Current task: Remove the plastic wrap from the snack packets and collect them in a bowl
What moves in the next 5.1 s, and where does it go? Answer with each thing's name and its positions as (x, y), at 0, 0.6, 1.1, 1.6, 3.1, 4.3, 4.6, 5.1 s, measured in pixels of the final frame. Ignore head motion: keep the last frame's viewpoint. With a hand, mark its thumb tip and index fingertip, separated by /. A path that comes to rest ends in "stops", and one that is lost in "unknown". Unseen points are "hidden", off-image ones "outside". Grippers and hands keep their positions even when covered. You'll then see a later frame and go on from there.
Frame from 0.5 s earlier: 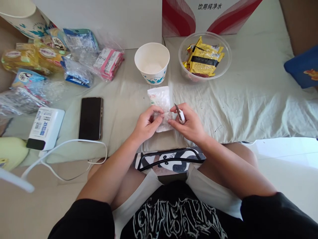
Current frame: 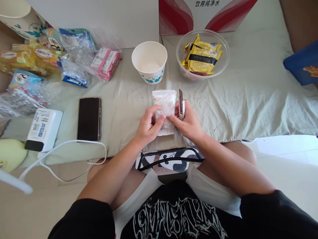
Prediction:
white snack packet bundle: (164, 112) (169, 113) (158, 108) (154, 102) (161, 107) (169, 113) stops
clear plastic wrap sheet: (164, 114) (169, 114) (159, 110) (155, 105) (166, 110) (163, 111) (160, 104) (162, 112)
white utility knife: (182, 106) (183, 103) (177, 107) hidden (186, 103) (189, 103) stops
left hand: (165, 118)/(162, 110) (168, 121)/(170, 115) (161, 113)/(159, 108) (157, 111)/(156, 108) (168, 121)/(152, 97) (142, 107)/(138, 99) (134, 99)/(133, 102) (143, 96)/(140, 100)
right hand: (164, 116)/(175, 110) (166, 114)/(173, 104) (163, 123)/(171, 108) unknown

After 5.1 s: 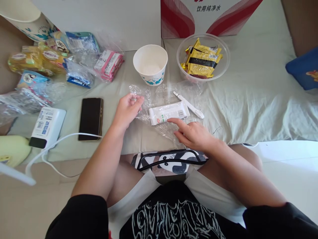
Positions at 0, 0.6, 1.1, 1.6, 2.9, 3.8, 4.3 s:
white snack packet bundle: (169, 113) (168, 113) (167, 114) (190, 96) (194, 59) (194, 59) (191, 67)
left hand: (144, 97)/(141, 101) (148, 128)/(145, 124) (152, 128)/(144, 129) (146, 120)/(140, 118) (145, 118)/(139, 117) stops
right hand: (176, 132)/(167, 122) (177, 123)/(165, 119) (168, 123)/(162, 112) (190, 104)/(187, 96) (191, 67)/(198, 56) (201, 51)/(194, 47) (195, 58)/(191, 60)

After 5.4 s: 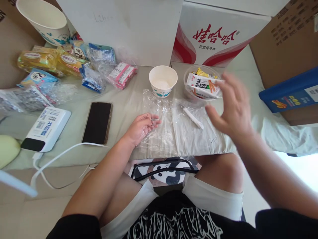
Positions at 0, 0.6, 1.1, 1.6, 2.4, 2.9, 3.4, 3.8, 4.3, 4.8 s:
white snack packet bundle: (203, 85) (199, 84) (204, 66) (206, 67) (208, 69) stops
clear plastic wrap sheet: (171, 123) (164, 114) (159, 101) (160, 102) (157, 106) (168, 122) (170, 125) (168, 127) (170, 121) (172, 120)
left hand: (156, 124)/(150, 123) (158, 123)/(151, 123) (157, 123)/(152, 121) (157, 122)/(151, 121) (159, 124)/(154, 123) (153, 129)/(147, 128) (145, 118)/(141, 115) (145, 125)/(140, 124) (149, 128)/(150, 128) (145, 113)/(139, 115)
right hand: (201, 104)/(205, 79) (199, 91)/(201, 75) (208, 71)/(210, 66) unknown

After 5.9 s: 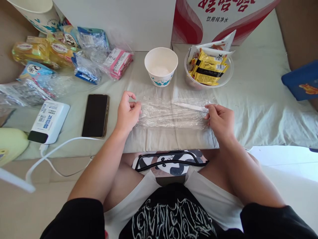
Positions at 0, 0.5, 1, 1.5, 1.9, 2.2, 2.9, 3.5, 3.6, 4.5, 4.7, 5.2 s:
clear plastic wrap sheet: (172, 114) (174, 113) (176, 115) (173, 119) (169, 122) (174, 133) (177, 118) (175, 130) (174, 130) (178, 125) (177, 127) (172, 115)
left hand: (140, 105)/(136, 100) (142, 106)/(145, 107) (148, 111)/(148, 105) (152, 116)/(152, 100) (151, 113)/(150, 95) (157, 120)/(156, 99) (154, 111)/(155, 91) (162, 112)/(166, 111) (163, 114)/(166, 112) (157, 115)/(165, 116) (159, 110)/(165, 115) (164, 116)/(154, 88)
right hand: (208, 107)/(203, 108) (208, 108)/(214, 98) (206, 110)/(208, 101) (182, 125)/(181, 119) (179, 129)/(177, 126) (189, 124)/(187, 123) (178, 120)/(185, 120) (183, 116)/(183, 117) (184, 114)/(184, 116) (191, 114)/(190, 116) (194, 110)/(189, 117) (183, 115)/(189, 96)

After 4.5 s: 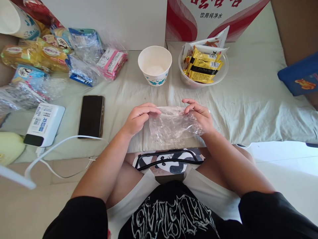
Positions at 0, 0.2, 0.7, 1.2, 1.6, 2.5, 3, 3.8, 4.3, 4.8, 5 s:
clear plastic wrap sheet: (174, 124) (173, 126) (167, 114) (168, 112) (168, 115) (172, 118) (182, 101) (172, 120) (163, 44) (155, 68) hidden
left hand: (152, 115)/(160, 116) (154, 110)/(160, 115) (159, 116)/(148, 88) (166, 117)/(164, 114) (163, 118)/(163, 117) (158, 114)/(157, 116) (163, 115)/(162, 106) (165, 114)/(171, 115) (140, 101)/(149, 105) (125, 102)/(137, 108) (124, 103)/(134, 110)
right hand: (186, 113)/(185, 115) (189, 109)/(184, 116) (178, 114)/(184, 95) (179, 115)/(179, 103) (175, 117)/(176, 120) (190, 110)/(188, 118) (185, 113)/(190, 115) (172, 123)/(178, 117) (161, 62)/(168, 61) (139, 64)/(143, 61) (115, 59)/(115, 60)

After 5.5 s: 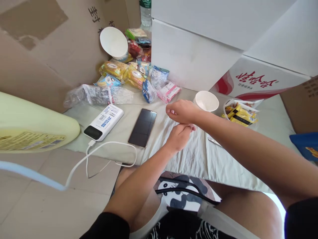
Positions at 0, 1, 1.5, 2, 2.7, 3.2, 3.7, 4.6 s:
pink ribbed plastic dish: (139, 48) (135, 48) (120, 18) (97, 26) (129, 42) hidden hidden (200, 135)
red wrapped snack packet: hidden hidden hidden hidden hidden (179, 105) (193, 111) (183, 101)
yellow-edged wrapped snack packet: hidden hidden hidden hidden (141, 49) (138, 72) (135, 92) (135, 92)
green-edged wrapped snack packet: (136, 33) (134, 36) hidden hidden hidden hidden (147, 64) (147, 64)
left hand: (191, 126)/(194, 132) (171, 119)/(168, 127) (178, 121)/(178, 129) (183, 125)/(185, 134) (182, 122)/(185, 131) (156, 104)/(162, 100) (190, 127)/(189, 117) (173, 109)/(177, 108)
right hand: (170, 112)/(168, 114) (134, 52)/(138, 51) (126, 18)/(133, 18) (116, 35)/(119, 22) (150, 28)/(144, 24) unknown

